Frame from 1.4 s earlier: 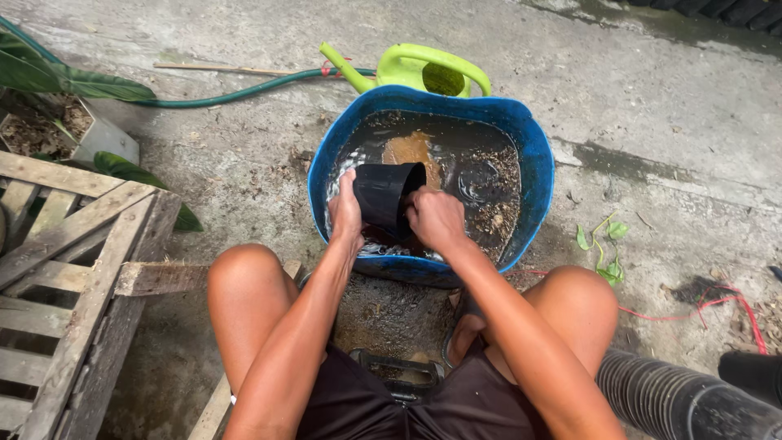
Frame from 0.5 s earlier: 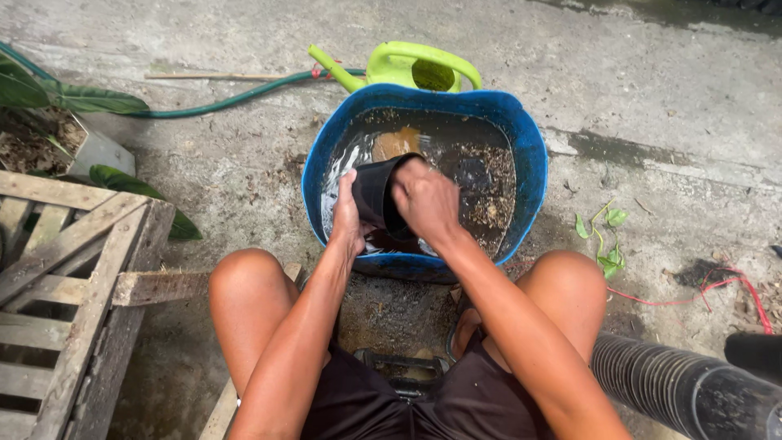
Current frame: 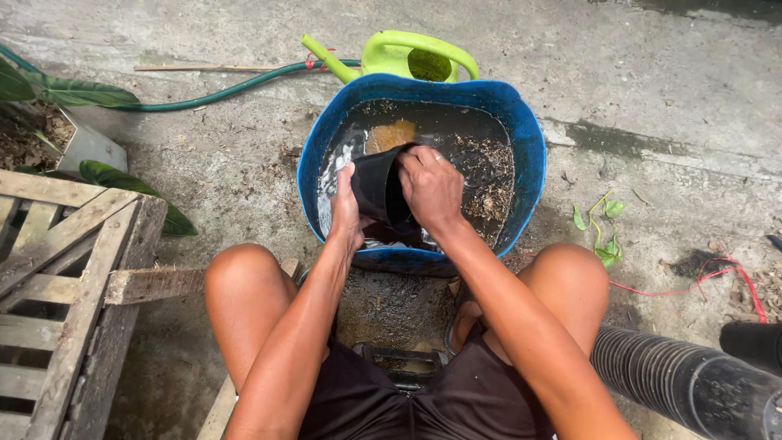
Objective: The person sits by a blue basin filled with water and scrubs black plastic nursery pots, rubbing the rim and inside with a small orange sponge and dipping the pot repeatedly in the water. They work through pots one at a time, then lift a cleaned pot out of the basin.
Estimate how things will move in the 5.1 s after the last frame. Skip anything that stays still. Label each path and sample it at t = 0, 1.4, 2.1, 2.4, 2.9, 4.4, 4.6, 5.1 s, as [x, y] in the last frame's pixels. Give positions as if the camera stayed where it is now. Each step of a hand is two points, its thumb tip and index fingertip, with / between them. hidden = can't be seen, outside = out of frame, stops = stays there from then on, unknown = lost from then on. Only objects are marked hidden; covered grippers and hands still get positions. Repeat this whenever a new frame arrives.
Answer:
black plastic nursery pot: [385, 187] [379, 183] [385, 138] [402, 130] [388, 147] [391, 191] [399, 200] [402, 206]
small orange sponge: hidden hidden hidden hidden [400, 209] [380, 177] [372, 191] [373, 216]
left hand: [348, 169]/[369, 177] [331, 185]/[349, 192] [389, 182]/[391, 173] [375, 163]/[372, 160] [327, 139]/[368, 132] [355, 173]/[387, 172] [358, 174]/[390, 182] [363, 171]/[392, 184]
right hand: [406, 175]/[405, 168] [390, 186]/[398, 209] [415, 169]/[424, 132] [413, 152]/[407, 157] [393, 186]/[372, 196] [391, 186]/[387, 169] [388, 195]/[375, 181] [379, 225]/[373, 217]

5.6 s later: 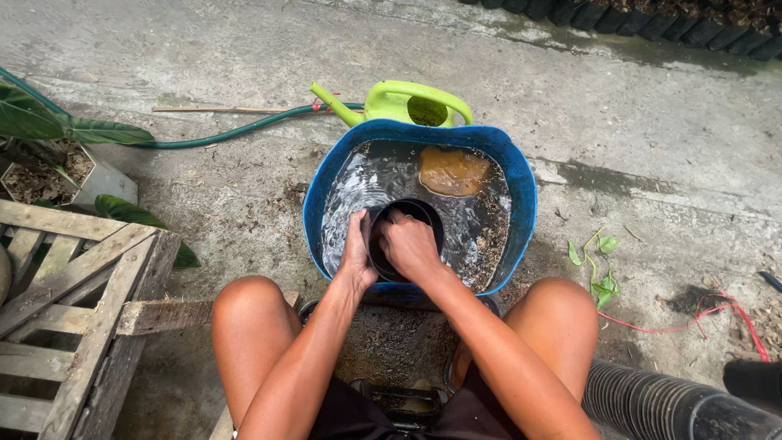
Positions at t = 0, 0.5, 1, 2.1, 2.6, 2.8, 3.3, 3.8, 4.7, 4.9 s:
left hand: [361, 209]/[389, 211] [364, 207]/[395, 207] [364, 207]/[395, 209] [352, 206]/[383, 201] [356, 206]/[391, 205] [350, 205]/[378, 197] stops
right hand: [383, 240]/[386, 236] [387, 232]/[386, 222] [376, 231]/[377, 223] [389, 218]/[389, 217] [390, 241]/[396, 239] [388, 216]/[389, 212] [388, 237]/[388, 237] [383, 227]/[380, 220] [372, 240]/[378, 237] [385, 214]/[388, 212]

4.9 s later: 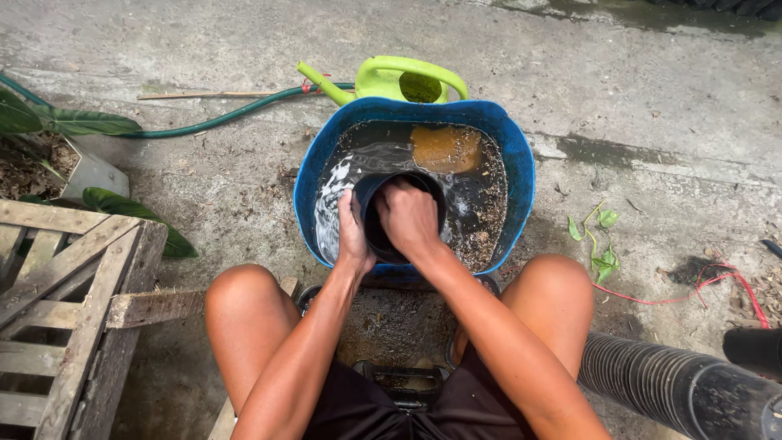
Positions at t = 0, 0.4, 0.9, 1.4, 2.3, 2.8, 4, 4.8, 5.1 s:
right hand: [380, 198]/[383, 195] [391, 215]/[391, 212] [396, 207]/[398, 205] [371, 232]/[368, 226] [396, 206]/[397, 198] [378, 202]/[378, 197] [362, 218]/[362, 215] [388, 217]/[391, 220] [361, 211]/[353, 208]

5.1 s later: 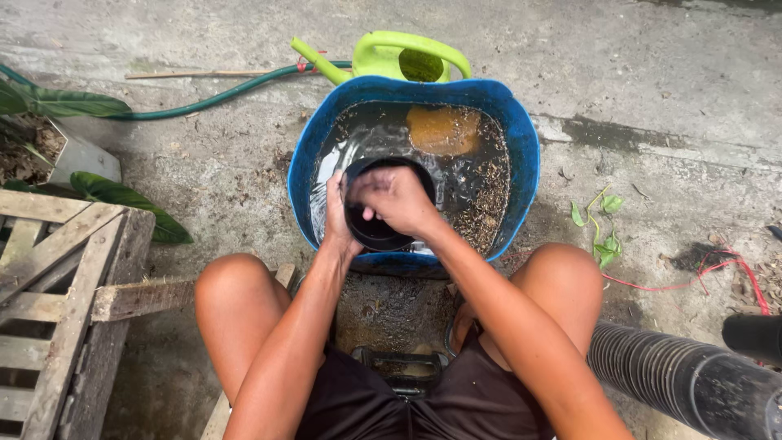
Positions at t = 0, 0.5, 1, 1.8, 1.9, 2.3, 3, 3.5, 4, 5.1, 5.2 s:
black plastic nursery pot: [389, 203] [389, 209] [393, 208] [379, 197] [373, 196] [357, 187] [387, 157] [375, 178] [373, 147] [354, 153] [336, 149]
small orange sponge: hidden hidden hidden hidden hidden [388, 183] hidden hidden hidden [387, 211] [393, 209]
left hand: [337, 172]/[369, 173] [342, 171]/[378, 178] [344, 171]/[373, 168] [329, 166]/[357, 161] [329, 167]/[353, 165] [300, 158]/[332, 151] [337, 168]/[341, 169] [379, 229]/[365, 239] [371, 200]/[374, 203] [294, 146]/[334, 128] [272, 138]/[315, 117]
right hand: [358, 197]/[350, 193] [364, 214]/[364, 216] [390, 217]/[392, 217] [393, 194]/[392, 182] [388, 181]/[390, 176] [401, 180]/[395, 186] [407, 169]/[411, 171] [388, 191]/[388, 192] [390, 169]/[385, 157] [367, 196]/[370, 209] [379, 195]/[371, 191]

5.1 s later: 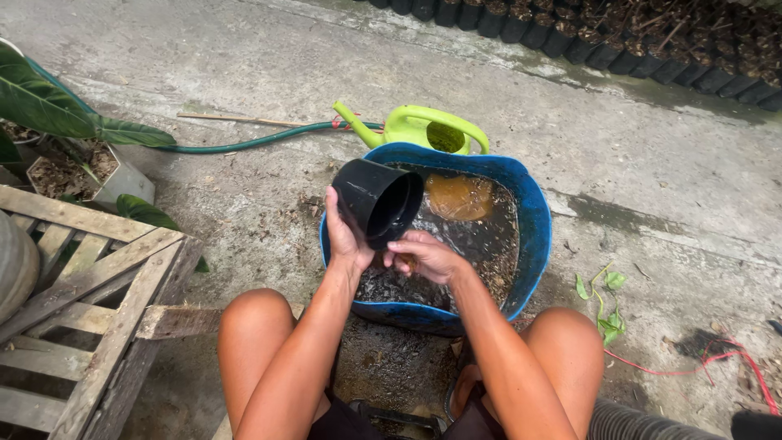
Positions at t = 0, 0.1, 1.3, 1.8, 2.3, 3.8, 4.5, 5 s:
black plastic nursery pot: [378, 202] [363, 196] [392, 227] [395, 233] [396, 231] [404, 237] [401, 247] [403, 241]
small orange sponge: [402, 259] [406, 258] [373, 263] hidden hidden [394, 257] hidden hidden
left hand: [325, 189]/[362, 177] [307, 179]/[348, 166] [342, 207]/[376, 199] [350, 208]/[386, 206] [347, 209]/[379, 202] [362, 210]/[390, 210] [363, 216]/[385, 217] [368, 211]/[389, 211]
right hand: [385, 242]/[386, 255] [395, 243]/[387, 238] [375, 260]/[372, 254] [394, 256]/[388, 255] [380, 264]/[376, 258] [392, 257]/[389, 253] [388, 269]/[386, 263] [398, 259]/[406, 261]

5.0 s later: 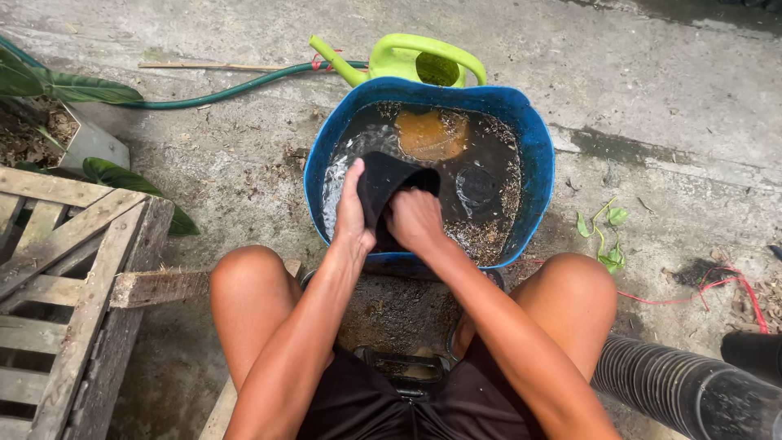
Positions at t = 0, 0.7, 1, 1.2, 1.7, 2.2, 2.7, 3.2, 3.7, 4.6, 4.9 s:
black plastic nursery pot: [396, 192] [377, 181] [382, 187] [372, 187] [374, 185] [386, 184] [390, 164] [401, 140] [362, 131] [380, 151] [384, 147]
small orange sponge: hidden [422, 165] [405, 178] [383, 224] [379, 223] [412, 217] [408, 203] hidden hidden [410, 165] [411, 176]
left hand: [356, 162]/[379, 161] [327, 164]/[364, 154] [330, 161]/[363, 155] [319, 161]/[346, 155] [325, 159]/[354, 154] [353, 154]/[358, 164] [346, 166]/[344, 165] [380, 174]/[377, 170] [329, 127]/[356, 119] [367, 162]/[397, 155] [357, 157]/[380, 143]
right hand: [393, 211]/[401, 213] [425, 169]/[426, 161] [410, 185]/[404, 182] [378, 226]/[377, 221] [388, 222]/[382, 220] [394, 194]/[395, 193] [400, 173]/[406, 189] [425, 178]/[430, 149] [369, 219]/[373, 208] [414, 165]/[417, 165] [411, 183]/[411, 179]

